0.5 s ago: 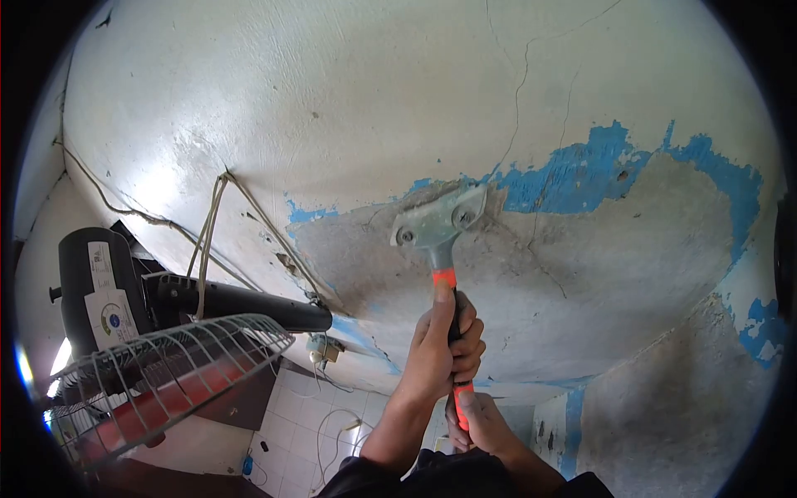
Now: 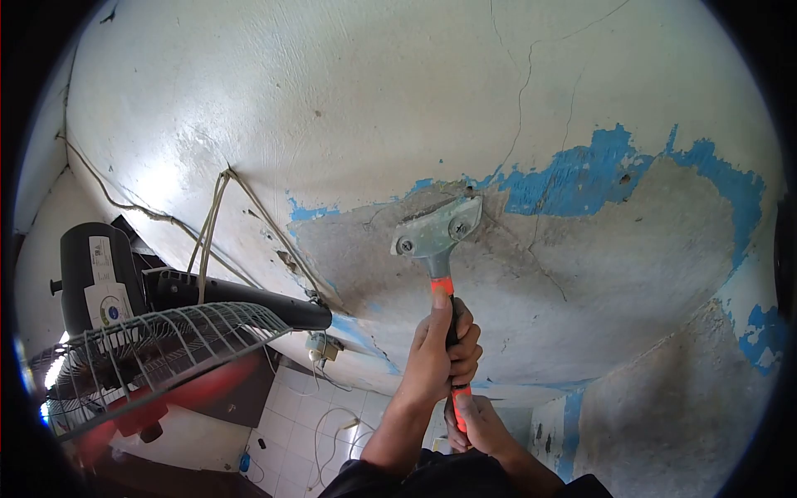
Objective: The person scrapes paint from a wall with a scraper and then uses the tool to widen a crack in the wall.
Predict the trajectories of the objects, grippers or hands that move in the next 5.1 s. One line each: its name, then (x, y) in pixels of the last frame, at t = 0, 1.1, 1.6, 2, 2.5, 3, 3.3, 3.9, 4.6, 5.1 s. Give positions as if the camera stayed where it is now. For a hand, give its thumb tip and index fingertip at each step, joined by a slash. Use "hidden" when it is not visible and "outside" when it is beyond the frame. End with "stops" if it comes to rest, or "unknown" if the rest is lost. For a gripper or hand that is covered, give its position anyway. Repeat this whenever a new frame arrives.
metal scraper with orange and black handle: (442, 284) (454, 265) (440, 281) (432, 276) (448, 291) (471, 280) (462, 282) (488, 271) (497, 266) (502, 263)
left hand: (430, 290)/(457, 334) (440, 271)/(473, 318) (424, 284)/(455, 329) (418, 284)/(449, 328) (437, 296)/(464, 337) (463, 286)/(486, 330) (460, 287)/(478, 332) (484, 272)/(497, 319) (485, 269)/(506, 321) (486, 269)/(510, 321)
right hand: (458, 394)/(457, 427) (475, 381)/(472, 413) (459, 393)/(460, 426) (454, 396)/(451, 428) (463, 401)/(457, 430) (479, 393)/(468, 423) (472, 390)/(455, 423) (479, 379)/(468, 409) (484, 381)/(478, 411) (489, 383)/(483, 411)

